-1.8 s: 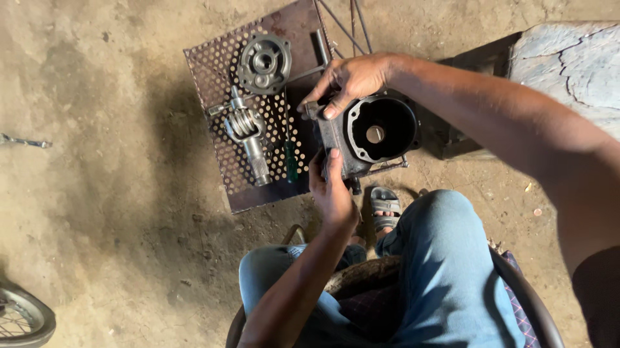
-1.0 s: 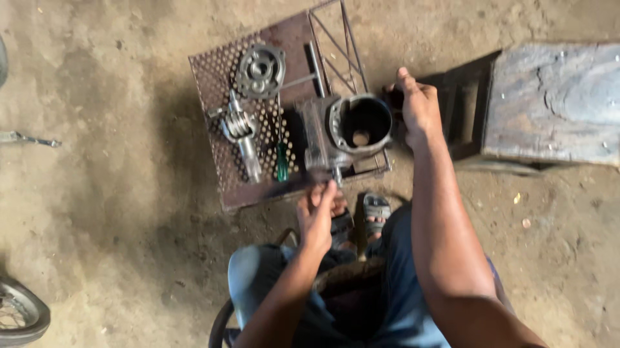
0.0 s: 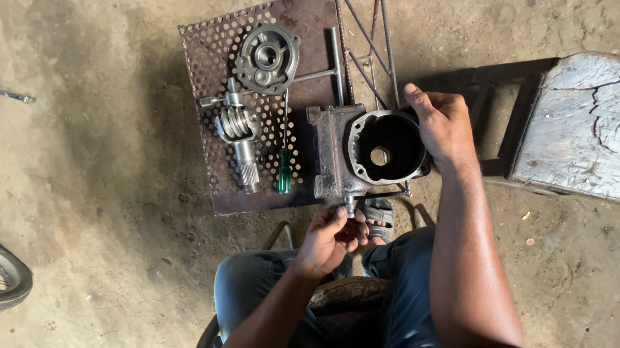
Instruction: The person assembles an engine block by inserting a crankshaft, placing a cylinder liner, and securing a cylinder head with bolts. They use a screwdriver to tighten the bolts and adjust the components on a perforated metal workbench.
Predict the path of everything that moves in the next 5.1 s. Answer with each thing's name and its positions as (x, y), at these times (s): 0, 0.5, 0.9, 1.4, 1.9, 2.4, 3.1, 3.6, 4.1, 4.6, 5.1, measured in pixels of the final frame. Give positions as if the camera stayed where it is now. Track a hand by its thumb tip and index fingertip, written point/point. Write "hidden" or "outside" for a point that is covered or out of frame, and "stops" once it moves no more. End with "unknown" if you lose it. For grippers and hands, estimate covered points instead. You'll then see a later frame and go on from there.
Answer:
dark cast metal gearbox housing: (370, 151) (370, 152) (372, 152) (371, 152) (370, 158) (370, 157) (367, 158) (368, 158) (367, 160) (361, 165) (355, 166)
left hand: (343, 209)/(356, 217) (358, 212)/(346, 221) (338, 207)/(356, 219) (355, 212)/(361, 220) (357, 214)/(354, 217) (339, 211)/(361, 229) (337, 209)/(356, 222) (343, 209)/(356, 222) (349, 213)/(357, 224) (355, 211)/(346, 228) (251, 146)/(224, 142)
right hand: (410, 87)/(409, 113) (410, 87)/(406, 113) (411, 85)/(407, 109) (410, 86)/(408, 115) (412, 93)/(411, 120) (409, 93)/(411, 116) (406, 91)/(411, 112) (406, 90)/(411, 116) (407, 92)/(413, 121) (409, 94)/(415, 104) (418, 86)/(420, 94)

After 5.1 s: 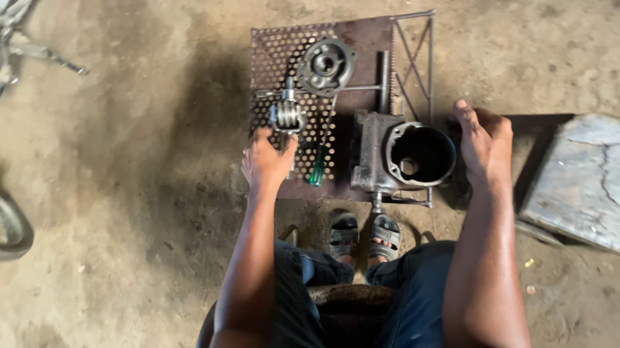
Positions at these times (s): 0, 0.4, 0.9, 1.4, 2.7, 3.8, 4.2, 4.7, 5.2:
steel shaft with grooved roller: (288, 124) (283, 119) (274, 117) (435, 168) (431, 155) (419, 153) stops
left hand: (294, 137)/(269, 130) (295, 132)/(279, 138) (283, 132)/(281, 135) (410, 201)/(408, 178) (397, 194)/(400, 190) (381, 172)/(384, 169) (381, 172)/(386, 169) (380, 172)/(386, 169) (362, 208)/(367, 210)
right hand: (460, 103)/(458, 113) (471, 97)/(461, 113) (477, 91)/(461, 103) (537, 90)/(494, 77) (460, 115)/(455, 126) (425, 122)/(421, 131) (420, 127)/(416, 135) (422, 119)/(417, 126) (431, 111)/(425, 119)

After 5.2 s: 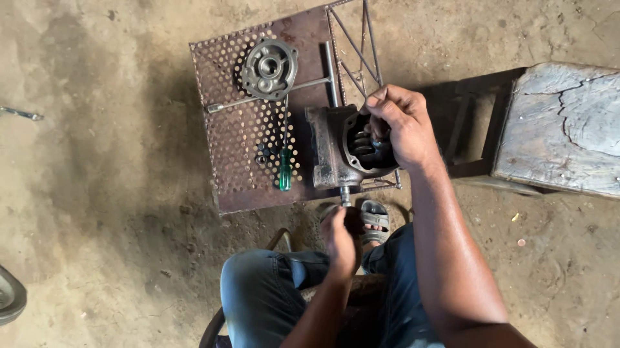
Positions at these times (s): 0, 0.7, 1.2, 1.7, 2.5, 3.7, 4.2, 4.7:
left hand: (341, 205)/(346, 205) (354, 199)/(344, 205) (345, 198)/(353, 205) (334, 198)/(355, 202) (352, 201)/(349, 204) (346, 203)/(350, 209) (300, 198)/(303, 205) (293, 96)/(238, 60)
right hand: (373, 101)/(370, 110) (353, 108)/(360, 126) (434, 74)/(426, 81) (407, 124)/(421, 119) (396, 153)/(381, 124) (393, 119)/(390, 107) (399, 114)/(396, 103) (395, 113)/(396, 101)

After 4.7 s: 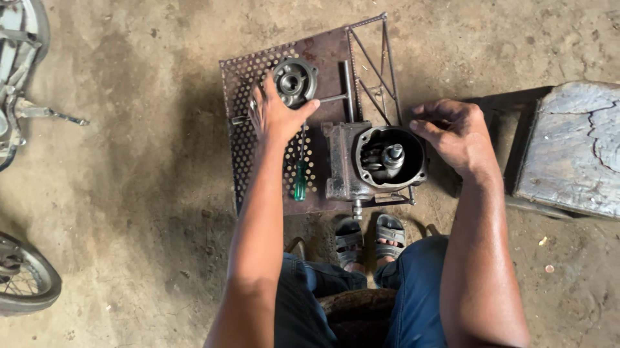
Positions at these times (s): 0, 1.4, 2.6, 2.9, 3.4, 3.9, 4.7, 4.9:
round metal cover plate: (293, 83) (412, 128) (398, 150) (399, 146) (401, 145) (406, 144) (399, 150) (399, 148)
left hand: (315, 106)/(266, 71) (390, 122)/(390, 112) (380, 153)/(361, 129) (369, 154)/(355, 133) (370, 144)/(359, 131) (368, 151)/(353, 131) (286, 146)/(278, 146) (311, 182)/(290, 180)
right hand: (415, 126)/(416, 114) (444, 110)/(436, 85) (415, 126)/(413, 122) (417, 122)/(416, 111) (431, 103)/(438, 118) (427, 103)/(423, 106) (435, 97)/(429, 102) (429, 97)/(420, 103)

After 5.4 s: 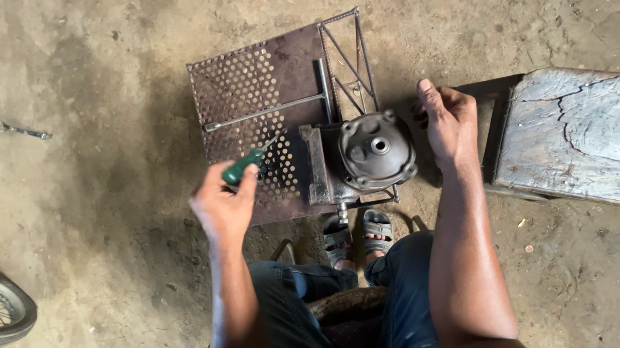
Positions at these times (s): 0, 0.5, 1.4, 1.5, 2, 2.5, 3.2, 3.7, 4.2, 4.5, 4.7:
round metal cover plate: (378, 150) (371, 150) (376, 156) (377, 157) (379, 160) (379, 158) (378, 163) stops
green-handled screwdriver: (246, 164) (328, 74) (456, 51) (461, 57) (452, 66) (456, 69) (455, 79) (457, 83) stops
left hand: (252, 169)/(238, 167) (252, 148)/(226, 127) (425, 100)/(416, 37) (420, 107)/(415, 43) (440, 119)/(418, 58) (421, 117)/(403, 59) (431, 120)/(415, 68) (432, 122)/(413, 76) stops
right hand: (423, 83)/(417, 108) (394, 98)/(395, 119) (392, 102)/(392, 119) (392, 101)/(391, 117) (394, 111)/(394, 119) (389, 106)/(391, 118) (399, 103)/(394, 109) (406, 90)/(416, 119) (423, 82)/(419, 108) (404, 99)/(391, 101) (400, 105)/(383, 106)

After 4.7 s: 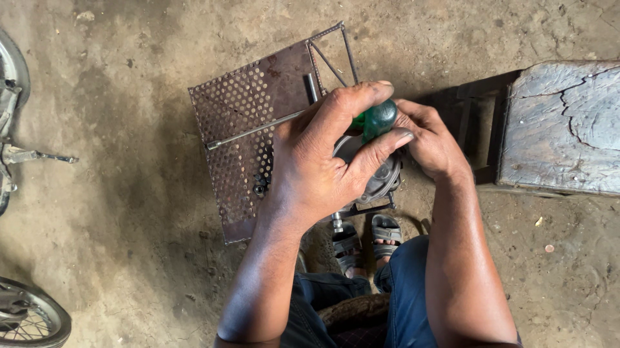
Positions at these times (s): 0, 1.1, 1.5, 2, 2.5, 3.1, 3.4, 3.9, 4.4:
right hand: (392, 114)/(377, 115) (415, 89)/(407, 111) (395, 106)/(382, 115) (393, 103)/(385, 114) (427, 82)/(419, 111) (416, 87)/(408, 112) (400, 98)/(403, 121) (384, 134)/(376, 124) (398, 103)/(399, 120)

